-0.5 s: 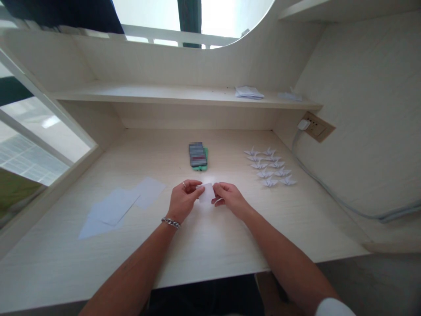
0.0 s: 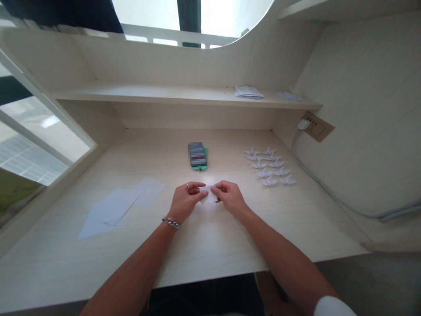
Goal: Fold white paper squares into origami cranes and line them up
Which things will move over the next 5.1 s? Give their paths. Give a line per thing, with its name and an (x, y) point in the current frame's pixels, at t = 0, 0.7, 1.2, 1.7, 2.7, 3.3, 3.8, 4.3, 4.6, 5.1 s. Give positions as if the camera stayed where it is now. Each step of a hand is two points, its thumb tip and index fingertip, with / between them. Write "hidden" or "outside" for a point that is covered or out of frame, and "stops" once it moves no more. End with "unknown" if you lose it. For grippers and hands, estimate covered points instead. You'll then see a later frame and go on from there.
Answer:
partly folded white origami paper: (209, 193) (209, 192) (208, 193) (210, 194) (207, 202) stops
left hand: (209, 192)/(206, 186) (207, 191)/(205, 186) (207, 191)/(204, 189) (208, 191)/(204, 189) (203, 197)/(204, 196) (204, 194)/(206, 193) (206, 193)/(203, 187) stops
right hand: (210, 188)/(212, 191) (212, 186)/(213, 190) (210, 190)/(211, 191) (212, 185)/(211, 191) (210, 199)/(208, 194) (208, 198)/(207, 195) (206, 198)/(205, 195) (206, 195)/(206, 195) (206, 197)/(208, 194) (208, 196)/(210, 199)

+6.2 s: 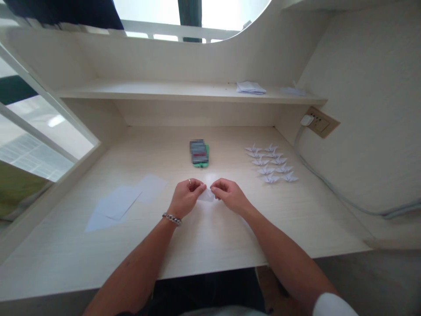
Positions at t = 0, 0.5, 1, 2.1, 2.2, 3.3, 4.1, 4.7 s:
left hand: (206, 186)/(203, 190) (203, 184)/(200, 187) (211, 194)/(209, 198) (212, 192)/(210, 192) (213, 193)/(210, 194) (209, 190)/(206, 187) (212, 192)/(210, 190) (210, 191)/(209, 193)

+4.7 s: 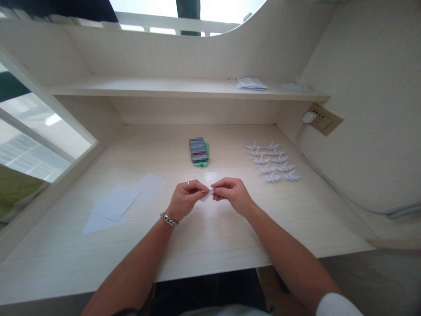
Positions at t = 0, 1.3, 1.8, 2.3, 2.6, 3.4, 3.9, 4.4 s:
left hand: (210, 191)/(208, 193) (208, 195)/(210, 190) (209, 190)/(207, 185) (206, 185)/(206, 182) (209, 187)/(206, 194) (209, 187)/(206, 197) (210, 190)/(208, 197) (202, 182)/(200, 188)
right hand: (213, 191)/(212, 187) (210, 192)/(210, 193) (209, 191)/(209, 192) (209, 191)/(211, 196) (209, 191)/(211, 196) (207, 192)/(211, 198) (211, 194)/(211, 197) (213, 188)/(213, 191)

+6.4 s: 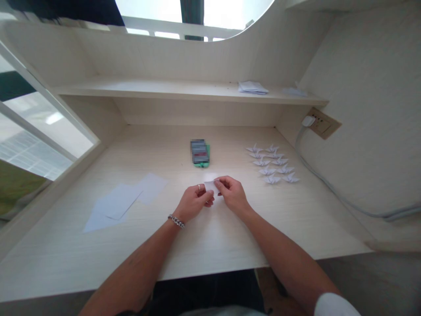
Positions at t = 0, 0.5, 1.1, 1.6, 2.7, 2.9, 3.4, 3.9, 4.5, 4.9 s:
left hand: (215, 192)/(212, 199) (214, 191)/(212, 185) (213, 190)/(214, 187) (211, 190)/(214, 187) (210, 187)/(208, 187) (209, 187)/(205, 186) (208, 184)/(199, 183) (208, 188)/(208, 178) (201, 188)/(205, 179) (204, 188)/(207, 180)
right hand: (215, 183)/(214, 183) (218, 182)/(215, 187) (216, 184)/(216, 186) (217, 183)/(214, 185) (212, 188)/(212, 190) (217, 183)/(216, 185) (215, 187)/(212, 187) (214, 188)/(208, 187) (211, 192)/(205, 192) (217, 188)/(212, 188)

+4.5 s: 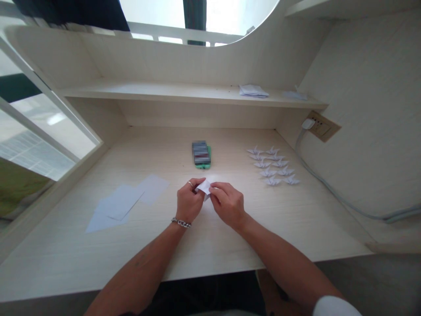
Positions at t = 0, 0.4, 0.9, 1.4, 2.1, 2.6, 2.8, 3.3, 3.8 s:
partly folded white origami paper: (205, 187) (209, 188) (207, 190) (206, 190) (209, 190) (210, 190) (209, 191) (209, 191) (214, 190)
left hand: (203, 189)/(206, 181) (205, 189)/(208, 181) (211, 188)/(215, 182) (211, 184)/(210, 183) (208, 191)/(213, 182) (212, 192)/(213, 183) (208, 193)/(213, 183) (210, 191)/(212, 184) (214, 187)/(214, 186)
right hand: (212, 193)/(206, 192) (219, 189)/(214, 189) (212, 188)/(207, 185) (213, 185)/(209, 183) (211, 191)/(211, 186) (214, 190)/(212, 186) (215, 190)/(213, 186) (213, 189)/(213, 185) (213, 187)/(216, 188)

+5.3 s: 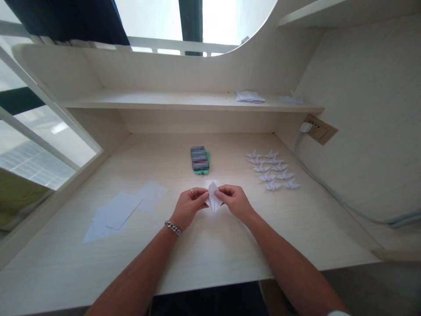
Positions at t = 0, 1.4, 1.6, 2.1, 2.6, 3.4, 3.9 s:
partly folded white origami paper: (214, 197) (213, 210) (213, 212) (212, 200) (212, 200) (211, 196) (210, 190)
left hand: (211, 195)/(211, 194) (215, 210)/(213, 210) (216, 209)/(213, 211) (213, 197)/(213, 197) (214, 200)/(211, 192) (210, 196)/(207, 187) (212, 193)/(209, 188)

